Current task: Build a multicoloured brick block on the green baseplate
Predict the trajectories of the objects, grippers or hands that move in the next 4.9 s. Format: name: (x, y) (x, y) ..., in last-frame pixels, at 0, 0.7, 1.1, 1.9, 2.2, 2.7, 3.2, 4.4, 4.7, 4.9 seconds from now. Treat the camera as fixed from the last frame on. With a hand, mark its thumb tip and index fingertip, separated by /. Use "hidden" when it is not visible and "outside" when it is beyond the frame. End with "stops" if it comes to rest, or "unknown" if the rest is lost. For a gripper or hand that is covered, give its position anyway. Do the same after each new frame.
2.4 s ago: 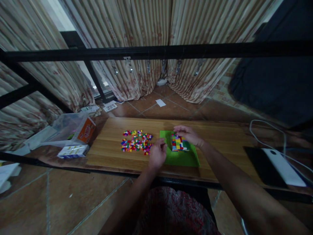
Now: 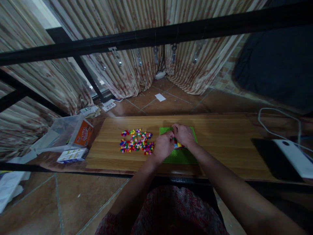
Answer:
small pale green brick: hidden hidden hidden hidden hidden hidden hidden (154, 151) (165, 163) (170, 165)
left hand: (171, 141)/(176, 140) (172, 141)/(176, 140) (173, 141)/(174, 139) (173, 141)/(175, 139) (174, 140)/(175, 140) (173, 142)/(175, 141) (135, 139)/(139, 134) (155, 154)/(156, 157) (168, 167)/(168, 171) (173, 170)/(174, 174)
right hand: (174, 127)/(172, 130) (175, 129)/(171, 128) (176, 137)/(170, 129) (176, 138)/(169, 131) (176, 138)/(169, 132) (175, 138)/(169, 134) (172, 135)/(170, 133) (154, 151)/(154, 150) (166, 163)/(166, 165) (172, 165)/(172, 170)

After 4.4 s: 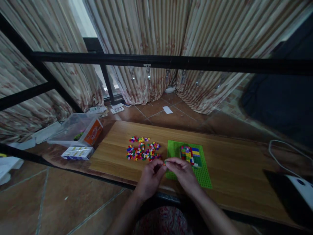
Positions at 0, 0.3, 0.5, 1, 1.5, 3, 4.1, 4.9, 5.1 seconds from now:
small pale green brick: (165, 163) (176, 178) (182, 182) (198, 186) (211, 187) hidden hidden hidden hidden
left hand: (166, 167)/(166, 170) (179, 184)/(177, 189) (184, 188)/(184, 193) (186, 191)/(181, 190) (191, 192)/(183, 187) (184, 167)/(185, 158) (184, 169)/(184, 156) (176, 168)/(175, 166) (173, 169)/(172, 166)
right hand: (166, 163)/(165, 163) (178, 179)/(176, 181) (185, 183)/(183, 188) (204, 188)/(199, 179) (216, 188)/(209, 181) (190, 152)/(188, 149) (189, 154)/(186, 149) (183, 174)/(179, 168) (178, 177)/(178, 169)

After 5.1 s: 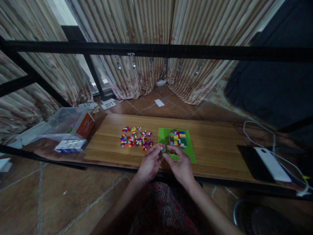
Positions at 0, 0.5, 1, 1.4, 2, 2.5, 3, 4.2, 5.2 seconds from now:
small teal brick: (163, 151) (166, 150) (173, 147) hidden hidden hidden hidden hidden hidden
small orange brick: hidden (161, 151) (161, 152) (162, 144) (166, 145) (168, 146) (170, 146) (171, 146) hidden
left hand: (161, 148)/(160, 147) (167, 152)/(165, 153) (167, 153)/(166, 155) (167, 145)/(166, 146) (172, 146)/(171, 147) (173, 147)/(174, 148) (174, 147)/(175, 148) (174, 147)/(175, 148) (170, 151)/(169, 150)
right hand: (165, 154)/(165, 149) (167, 151)/(166, 151) (173, 147)/(172, 147) (171, 140)/(170, 140) (172, 138)/(172, 139) (176, 136)/(175, 136) (175, 137)/(174, 137) (175, 138)/(174, 136) (169, 151)/(168, 149)

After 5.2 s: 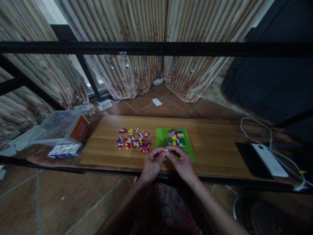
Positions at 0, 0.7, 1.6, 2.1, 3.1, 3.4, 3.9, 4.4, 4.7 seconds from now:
left hand: (167, 153)/(167, 151) (165, 164)/(164, 167) (133, 152)/(133, 153) stops
right hand: (167, 153)/(166, 150) (165, 162)/(164, 165) (173, 141)/(171, 143) (173, 141)/(172, 140) (150, 137)/(147, 138) (148, 137)/(145, 138) (147, 137)/(146, 138) (161, 153)/(159, 152) (178, 149)/(176, 147)

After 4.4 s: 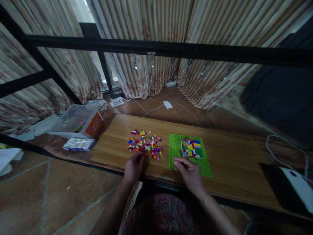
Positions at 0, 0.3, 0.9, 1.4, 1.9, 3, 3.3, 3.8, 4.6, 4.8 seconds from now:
right hand: (175, 163)/(172, 161) (195, 161)/(191, 158) (186, 151)/(184, 154) (186, 150)/(184, 155) (186, 152)/(183, 155) (147, 150)/(144, 152) (147, 149)/(145, 151) (190, 156)/(187, 156) (189, 152)/(187, 153) (189, 154)/(185, 153)

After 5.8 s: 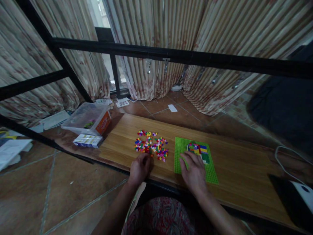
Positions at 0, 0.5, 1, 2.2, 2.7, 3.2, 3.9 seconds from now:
small white brick: hidden hidden hidden (163, 170) (178, 172) (191, 155) (192, 156)
left hand: (149, 160)/(150, 158) (149, 160)/(151, 159) (149, 160)/(151, 159) (161, 167)/(160, 170) (181, 173)/(177, 172) (192, 156)/(190, 155) (194, 156)/(189, 151)
right hand: (182, 160)/(179, 155) (161, 145)/(157, 147) (163, 147)/(159, 147) (164, 172)/(163, 173) (180, 176)/(176, 178) (217, 176)/(209, 173) (212, 156)/(209, 152)

